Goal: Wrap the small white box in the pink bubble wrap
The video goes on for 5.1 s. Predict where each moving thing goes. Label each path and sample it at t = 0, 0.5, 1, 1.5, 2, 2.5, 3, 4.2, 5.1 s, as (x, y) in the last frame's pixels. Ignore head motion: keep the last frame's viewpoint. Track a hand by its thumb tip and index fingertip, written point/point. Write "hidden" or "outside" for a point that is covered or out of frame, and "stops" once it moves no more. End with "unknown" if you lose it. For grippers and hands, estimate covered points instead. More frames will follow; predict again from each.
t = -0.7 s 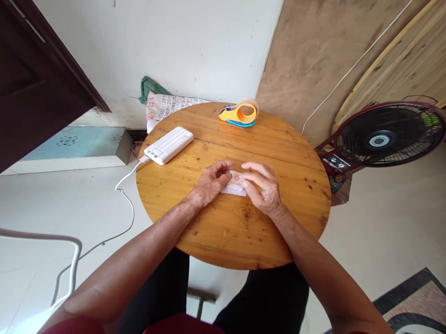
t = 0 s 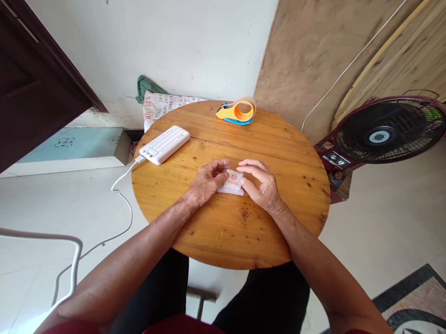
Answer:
right hand: (242, 178)/(237, 172) (239, 175)/(236, 174) (239, 173)/(234, 176) (238, 175)/(233, 178) (235, 181)/(231, 181) (235, 183)/(230, 182) (249, 172)/(242, 173) (243, 180)/(242, 164) (235, 189)/(232, 175)

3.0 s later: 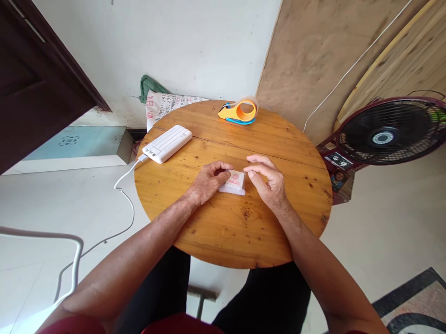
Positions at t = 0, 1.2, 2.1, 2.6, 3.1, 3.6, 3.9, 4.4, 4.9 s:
right hand: (251, 171)/(245, 172) (246, 179)/(244, 164) (238, 189)/(234, 174) (237, 188)/(232, 177) (251, 173)/(249, 168) (252, 172)/(248, 172) (249, 175)/(245, 175) stops

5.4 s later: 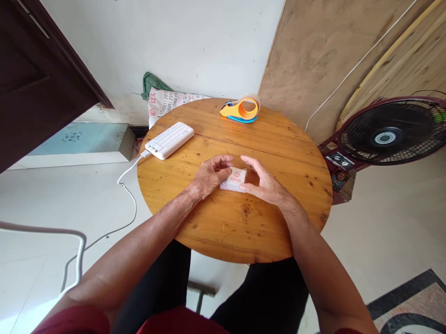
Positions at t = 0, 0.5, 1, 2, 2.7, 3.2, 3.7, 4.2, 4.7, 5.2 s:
left hand: (235, 173)/(233, 160) (235, 172)/(233, 159) (228, 167)/(226, 157) (227, 167)/(226, 160) (230, 166)/(227, 161) (232, 166)/(228, 161) stops
right hand: (240, 187)/(240, 159) (249, 173)/(244, 158) (253, 167)/(251, 168) (253, 166)/(255, 172) (252, 167)/(251, 170) (252, 168)/(249, 170) (251, 169)/(247, 169) (250, 169)/(249, 170) stops

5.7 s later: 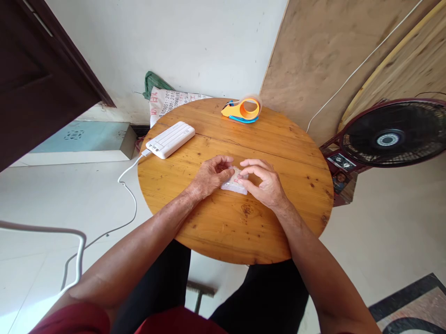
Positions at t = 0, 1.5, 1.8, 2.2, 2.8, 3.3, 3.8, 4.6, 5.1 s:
small white box: (236, 179) (241, 182) (243, 184) (237, 197) (231, 203) (230, 197) (235, 185) (238, 177) (238, 177)
pink bubble wrap sheet: (235, 183) (241, 181) (245, 182) (245, 184) (244, 189) (239, 179) (241, 169) stops
left hand: (239, 172)/(234, 163) (245, 182)/(238, 163) (248, 190)/(245, 165) (248, 182)/(247, 165) (246, 183)/(241, 182) (239, 171)/(231, 166) (238, 171)/(236, 168) (241, 180)/(235, 161) (232, 170)/(229, 169)
right hand: (240, 178)/(241, 178) (256, 164)/(252, 166) (264, 158)/(260, 160) (272, 155)/(265, 158) (282, 150)/(273, 153) (250, 167)/(249, 156) (261, 158)/(263, 154) (256, 163)/(256, 176) (260, 164)/(259, 171)

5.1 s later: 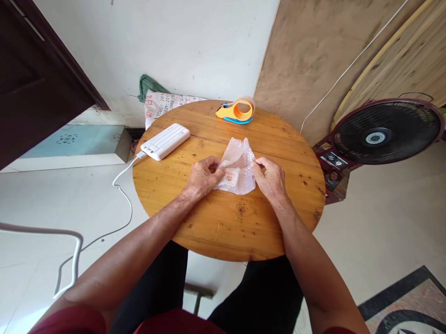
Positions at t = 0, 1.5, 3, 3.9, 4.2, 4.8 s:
pink bubble wrap sheet: (237, 167) (236, 163) (226, 178) (226, 176) (223, 175) (218, 175)
left hand: (226, 170)/(223, 169) (226, 178)/(229, 155) (226, 226)/(225, 230) (252, 204)/(260, 189) (264, 217)/(262, 194) (264, 218)/(263, 197)
right hand: (254, 163)/(253, 170) (259, 168)/(259, 174) (260, 168)/(259, 172) (260, 169)/(258, 169) (263, 170)/(259, 174) (232, 185)/(231, 164)

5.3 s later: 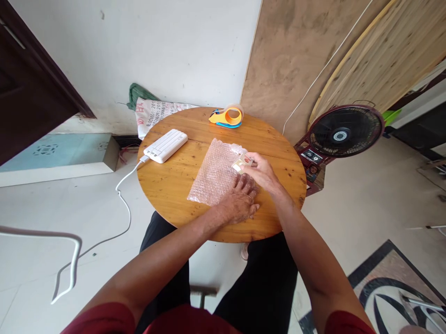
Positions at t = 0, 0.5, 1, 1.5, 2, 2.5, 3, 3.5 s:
small white box: (242, 164) (277, 171) (278, 170) (278, 170) (278, 170) (277, 171) (253, 199) (235, 191)
pink bubble wrap sheet: (218, 173) (221, 174) (222, 172) (229, 178) (227, 176) (225, 178) (221, 176) (219, 172)
left hand: (260, 205)/(258, 187) (259, 205)/(258, 188) (260, 206)/(260, 188) (234, 179)/(235, 173) (241, 192)/(239, 170) (240, 192)/(239, 173) (238, 192)/(234, 180) (235, 191)/(237, 169)
right hand: (241, 167)/(242, 158) (275, 174)/(277, 160) (244, 167)/(238, 163) (245, 169)/(239, 162) (246, 168)/(241, 160) (274, 172)/(280, 158) (256, 209)/(245, 189) (236, 200)/(230, 187)

